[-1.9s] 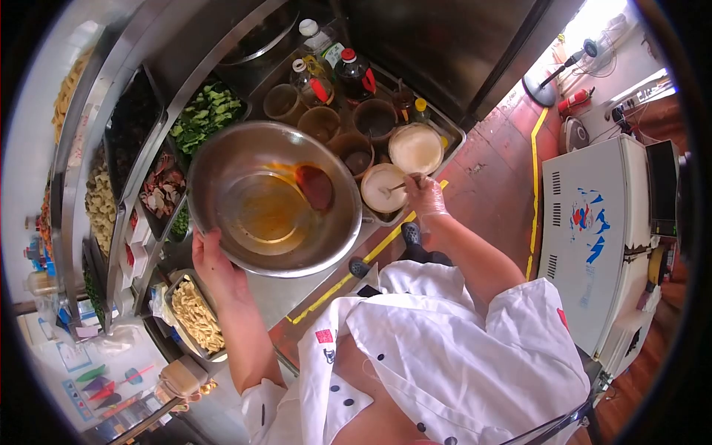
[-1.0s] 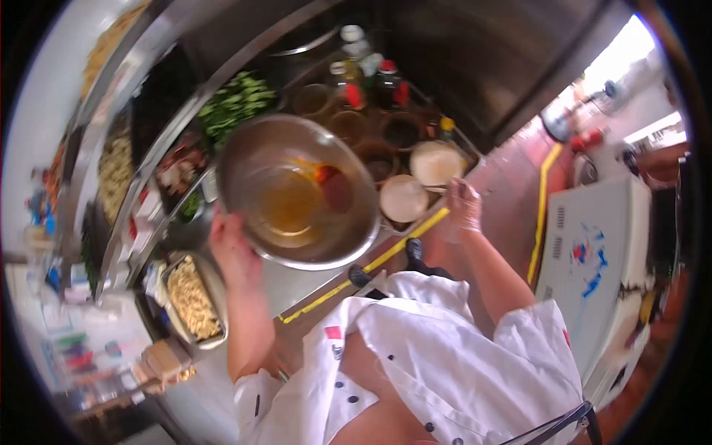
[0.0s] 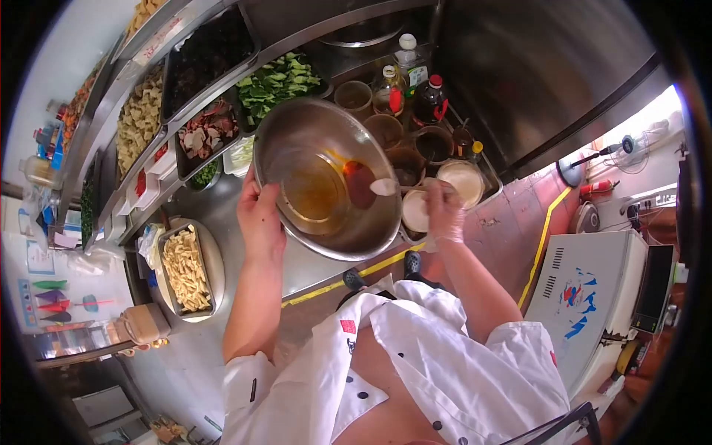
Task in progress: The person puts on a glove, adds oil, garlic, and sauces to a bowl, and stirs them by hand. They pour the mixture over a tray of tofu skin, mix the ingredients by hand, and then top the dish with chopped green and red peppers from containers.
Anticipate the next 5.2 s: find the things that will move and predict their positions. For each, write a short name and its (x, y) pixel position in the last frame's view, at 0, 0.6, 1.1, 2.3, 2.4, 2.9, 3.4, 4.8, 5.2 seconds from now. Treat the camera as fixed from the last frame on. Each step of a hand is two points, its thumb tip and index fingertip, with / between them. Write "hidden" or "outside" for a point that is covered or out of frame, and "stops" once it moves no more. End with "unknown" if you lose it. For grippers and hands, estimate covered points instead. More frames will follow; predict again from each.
large steel mixing bowl: (327, 179) (334, 179) (341, 179) (337, 179) (339, 179) (337, 177) (270, 219) (246, 263) (246, 263)
small metal seasoning spoon: (403, 187) (484, 186) (474, 198) (474, 180) (470, 185) (426, 190) (443, 212) (443, 204) (443, 204)
left hand: (275, 185)/(271, 178) (276, 186)/(276, 175) (282, 184)/(276, 159) (280, 183)/(275, 160) (282, 181)/(277, 157) (278, 182)/(275, 158) (200, 265)/(210, 247) (401, 132)/(393, 122) (400, 87)/(396, 89)
right hand: (430, 184)/(427, 187) (501, 196)/(500, 191) (491, 197)/(486, 200) (490, 191)/(490, 186) (484, 191)/(484, 187) (461, 194)/(458, 193) (458, 213)/(462, 206) (434, 111)/(426, 106) (455, 109)/(444, 107)

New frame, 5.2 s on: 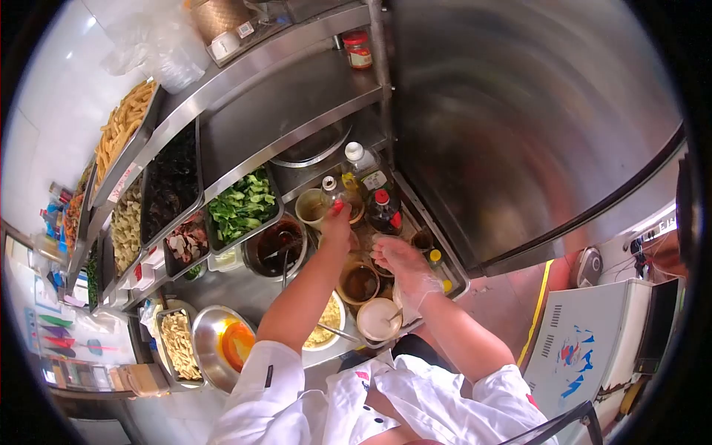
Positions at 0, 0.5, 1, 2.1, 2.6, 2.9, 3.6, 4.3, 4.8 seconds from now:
oil bottle with red handle and black-gold label: (337, 200) (206, 299) (158, 380) (57, 214) (48, 189) (43, 149) (49, 110) (49, 193) (66, 333)
oil bottle with green label and white cap: (363, 170) (363, 170) (366, 170) (317, 184) (310, 194) (300, 213) (297, 248) (297, 257) (261, 277)
left hand: (348, 204)/(346, 204) (190, 315)/(195, 310) (148, 378)/(153, 378) (67, 182)/(63, 192) (71, 161)/(67, 160) (74, 148)/(70, 145) (64, 152)/(67, 142) (65, 163)/(62, 162) (40, 335)/(44, 334)
right hand: (382, 247)/(376, 240) (333, 198)/(343, 198) (339, 172)/(349, 174) (339, 180)/(328, 195) (341, 196)/(333, 217) (334, 212)/(328, 233) (330, 238)/(324, 259) (333, 248)/(330, 269) (298, 257)/(295, 266)

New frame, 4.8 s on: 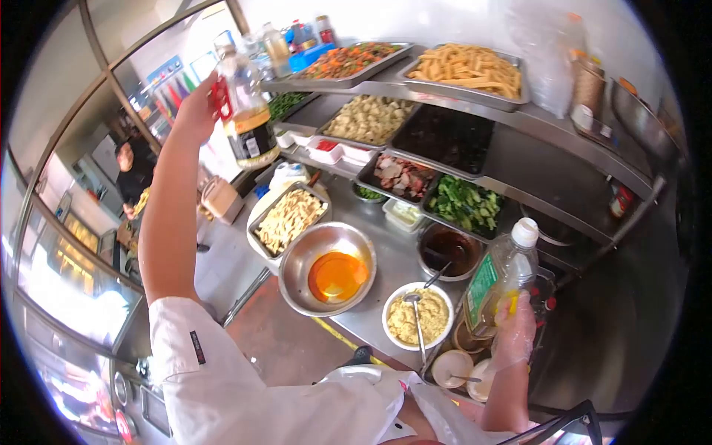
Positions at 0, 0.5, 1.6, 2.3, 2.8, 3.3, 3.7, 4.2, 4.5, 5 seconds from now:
oil bottle with red handle and black-gold label: (244, 109) (218, 200) (239, 183) stops
oil bottle with green label and white cap: (501, 280) (422, 246) (333, 239) (362, 276) (332, 258) (336, 267) (332, 264) (310, 284) (306, 290) (440, 302)
left hand: (219, 78)/(225, 83) (214, 194)/(215, 195) (247, 207)/(248, 206) (233, 349)/(236, 346) (242, 319)/(243, 321) (230, 324)/(230, 328) (232, 318)/(234, 322) (236, 317)/(238, 320) (241, 317)/(243, 320) (260, 308)/(260, 312)
right hand: (528, 294)/(512, 295) (420, 256)/(435, 251) (313, 233)/(323, 235) (321, 277)/(328, 277) (299, 265)/(305, 266) (306, 267)/(312, 269) (301, 269)/(308, 271) (289, 270)/(302, 280) (299, 282)/(299, 290) (422, 344)/(415, 327)

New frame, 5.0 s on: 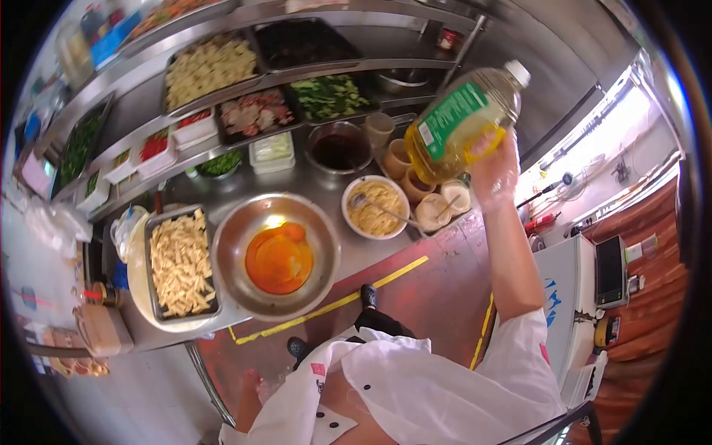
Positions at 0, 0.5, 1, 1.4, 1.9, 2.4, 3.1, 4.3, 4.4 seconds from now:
oil bottle with green label and white cap: (465, 125) (442, 93) (415, 120) stops
dark soy sauce bottle with red cap: (439, 133) (439, 133) (439, 133) (440, 136) (431, 133) (448, 109) (330, 249) (326, 231) (328, 228)
left hand: (254, 371)/(260, 374) (320, 358)/(323, 361) (331, 336)/(335, 340) (329, 332)/(333, 338) (316, 370)/(313, 372) (308, 372)/(305, 374) (281, 413)/(286, 415) (282, 401)/(286, 402) (282, 401)/(285, 401)
right hand: (509, 133)/(496, 131) (434, 95)/(432, 96) (405, 118)/(404, 122) (453, 128)/(461, 127) (441, 124)/(438, 132) (467, 92)/(461, 98) (281, 263)/(302, 252) (274, 236)/(292, 222) (277, 234)/(295, 219)

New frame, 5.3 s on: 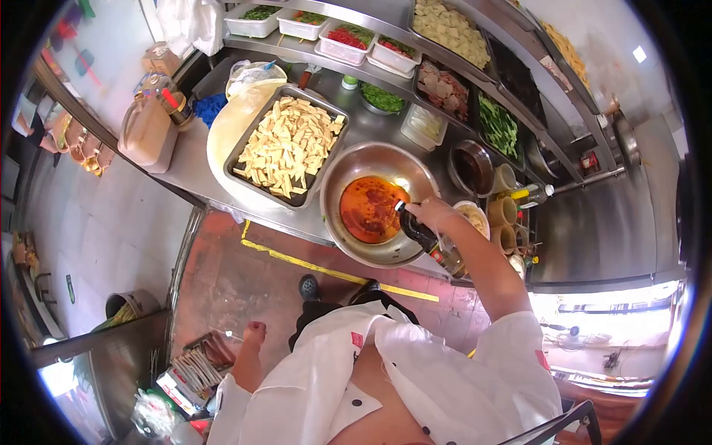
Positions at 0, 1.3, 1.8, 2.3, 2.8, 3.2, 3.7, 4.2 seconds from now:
large steel mixing bowl: (379, 205) (379, 205) (379, 205) (379, 205) (396, 198) (413, 221) (408, 213) (383, 202)
dark soy sauce bottle with red cap: (432, 239) (587, 215) (541, 217) (536, 219) stops
left hand: (263, 324)/(263, 326) (306, 310)/(307, 312) (315, 332)/(315, 333) (356, 254)/(350, 255) (374, 230)/(370, 225) (390, 256)/(390, 252) (395, 262)/(394, 254) (383, 260)/(382, 252)
right hand: (408, 207)/(423, 215) (603, 223)/(599, 221) (556, 220)/(551, 216) (561, 223)/(556, 221) (471, 231)/(465, 227) (487, 267)/(481, 263) (444, 356)/(444, 359) (432, 363)/(432, 361)

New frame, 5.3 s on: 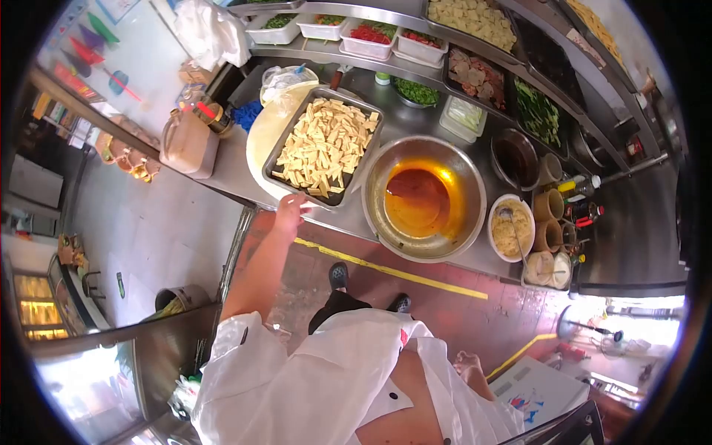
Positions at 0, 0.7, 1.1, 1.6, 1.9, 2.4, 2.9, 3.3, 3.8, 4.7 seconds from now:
rectangular steel tray: (324, 146) (309, 188) (379, 201) (429, 172) (422, 177) (307, 168) (315, 149) stops
pile of tofu skin pieces: (324, 146) (305, 186) (365, 191) (430, 207) (422, 206) (422, 206) (422, 206) (421, 206) (421, 205) (424, 211)
left hand: (304, 194)/(305, 200) (260, 231)/(262, 232) (348, 204)/(344, 216) (445, 176)/(431, 166) (409, 193)/(399, 179) (271, 208)/(274, 215) (340, 217)/(341, 224) (392, 254)/(388, 248) (376, 235)/(375, 237) (256, 90)/(259, 86)
right hand: (450, 366)/(455, 366) (454, 366)/(452, 365) (468, 341)/(467, 341) (443, 389)/(442, 384) (457, 358)/(456, 357) (480, 274)/(474, 273) (433, 226)/(442, 212) (428, 239)/(440, 209) (432, 231)/(440, 208) (428, 234)/(434, 226)

